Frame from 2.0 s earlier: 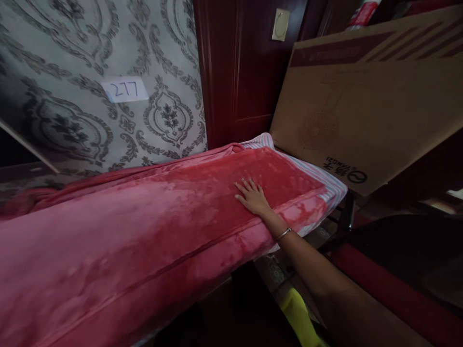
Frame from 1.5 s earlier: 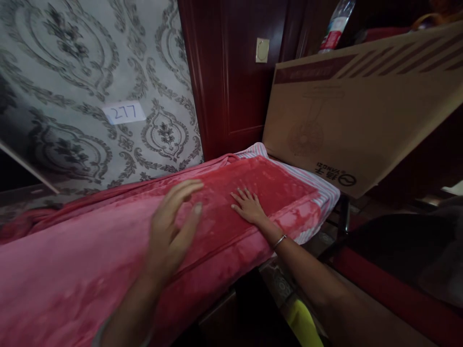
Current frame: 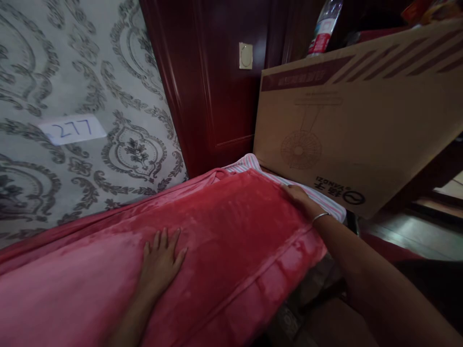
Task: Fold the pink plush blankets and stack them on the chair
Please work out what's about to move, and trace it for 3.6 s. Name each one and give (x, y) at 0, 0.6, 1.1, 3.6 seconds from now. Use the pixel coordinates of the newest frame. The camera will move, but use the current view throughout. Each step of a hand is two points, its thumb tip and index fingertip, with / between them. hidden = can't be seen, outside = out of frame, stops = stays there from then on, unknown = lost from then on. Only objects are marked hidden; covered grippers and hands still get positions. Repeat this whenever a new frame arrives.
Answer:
pink plush blanket: (130, 275) (135, 264) (151, 245) (143, 277)
left hand: (181, 249)/(177, 231) (181, 252)/(177, 234) (158, 220)/(154, 212) (171, 216)/(168, 207)
right hand: (280, 185)/(284, 193) (273, 184)/(277, 187) (255, 170)/(260, 175) (290, 191)/(295, 198)

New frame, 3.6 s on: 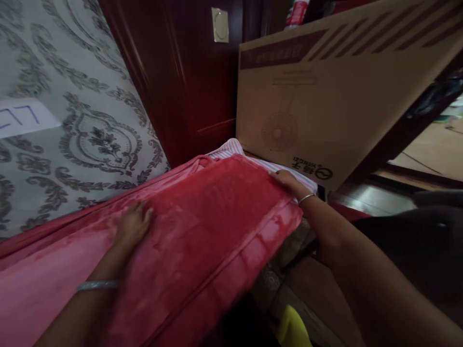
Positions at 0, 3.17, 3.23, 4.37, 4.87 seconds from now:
pink plush blanket: (119, 270) (111, 287) (112, 290) (91, 308) (110, 296)

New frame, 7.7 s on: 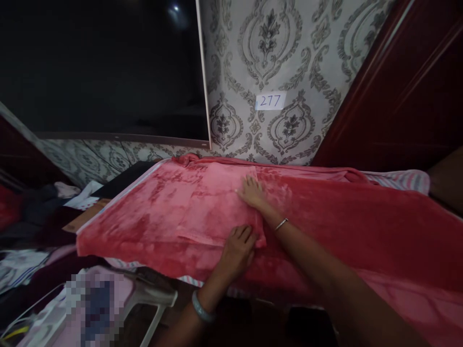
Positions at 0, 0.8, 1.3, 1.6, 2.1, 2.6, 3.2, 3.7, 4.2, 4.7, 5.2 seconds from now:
pink plush blanket: (282, 212) (277, 213) (272, 213) (270, 214) (273, 216) (274, 215) (276, 216) (278, 215) (280, 217) (274, 211) (278, 212)
left hand: (251, 249)/(260, 235) (219, 198)/(214, 188) (218, 200)/(214, 188) (218, 190)/(216, 184) (224, 178)/(218, 171) (226, 178)/(221, 171) (224, 176)/(223, 171) (224, 176)/(223, 170) (224, 176)/(222, 169) (217, 194)/(217, 185) (218, 193)/(217, 184)
right hand: (237, 190)/(242, 178) (233, 198)/(238, 187) (236, 181)/(241, 173) (237, 184)/(243, 176) (237, 184)/(244, 176) (238, 184)/(244, 176) (227, 176)/(225, 170) (241, 178)/(250, 172) (242, 178)/(250, 173) (222, 198)/(226, 189) (245, 205)/(252, 193)

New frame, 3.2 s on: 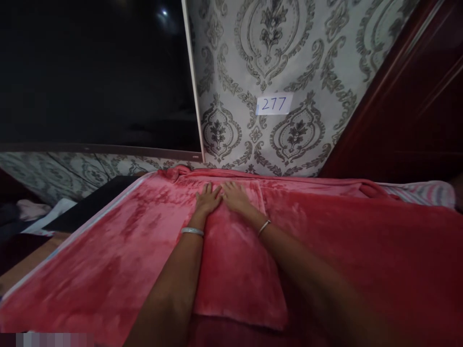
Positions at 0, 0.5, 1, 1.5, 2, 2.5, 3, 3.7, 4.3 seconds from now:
left hand: (221, 194)/(219, 186) (221, 194)/(220, 186) (222, 194)/(219, 184) (213, 221)/(213, 207) (215, 219)/(214, 205) (212, 240)/(213, 221) (209, 239)/(211, 221) (260, 197)/(255, 193) (258, 190)/(258, 190)
right hand: (225, 195)/(222, 186) (242, 196)/(251, 187) (243, 196)/(252, 188) (220, 226)/(225, 211) (250, 235)/(257, 217) (217, 270)/(224, 238) (263, 284)/(261, 252) (274, 284)/(261, 254) (272, 290)/(257, 268)

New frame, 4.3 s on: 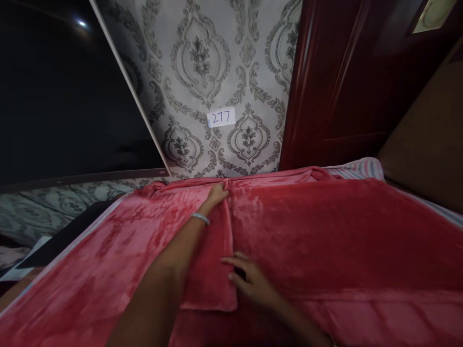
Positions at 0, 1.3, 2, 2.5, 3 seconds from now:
pink plush blanket: (242, 241) (251, 242) (246, 240) (247, 234) (239, 220)
left hand: (224, 194)/(225, 194) (200, 202)/(196, 195) (185, 232)/(185, 218) (181, 226)/(183, 214) (220, 217)/(224, 205)
right hand: (228, 279)/(218, 263) (213, 207)/(223, 195) (202, 236)/(213, 217) (242, 244)/(243, 223) outside

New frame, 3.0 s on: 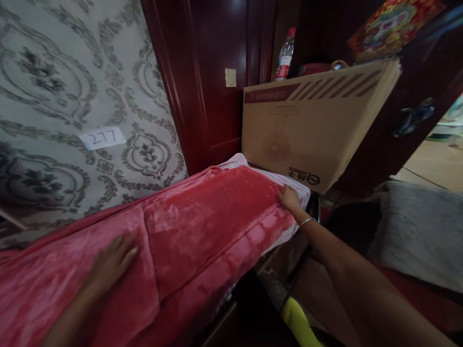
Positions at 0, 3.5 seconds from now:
pink plush blanket: (163, 241) (163, 256)
left hand: (132, 249)/(137, 235) (170, 221)/(161, 205)
right hand: (281, 193)/(284, 185) (190, 271)/(176, 263)

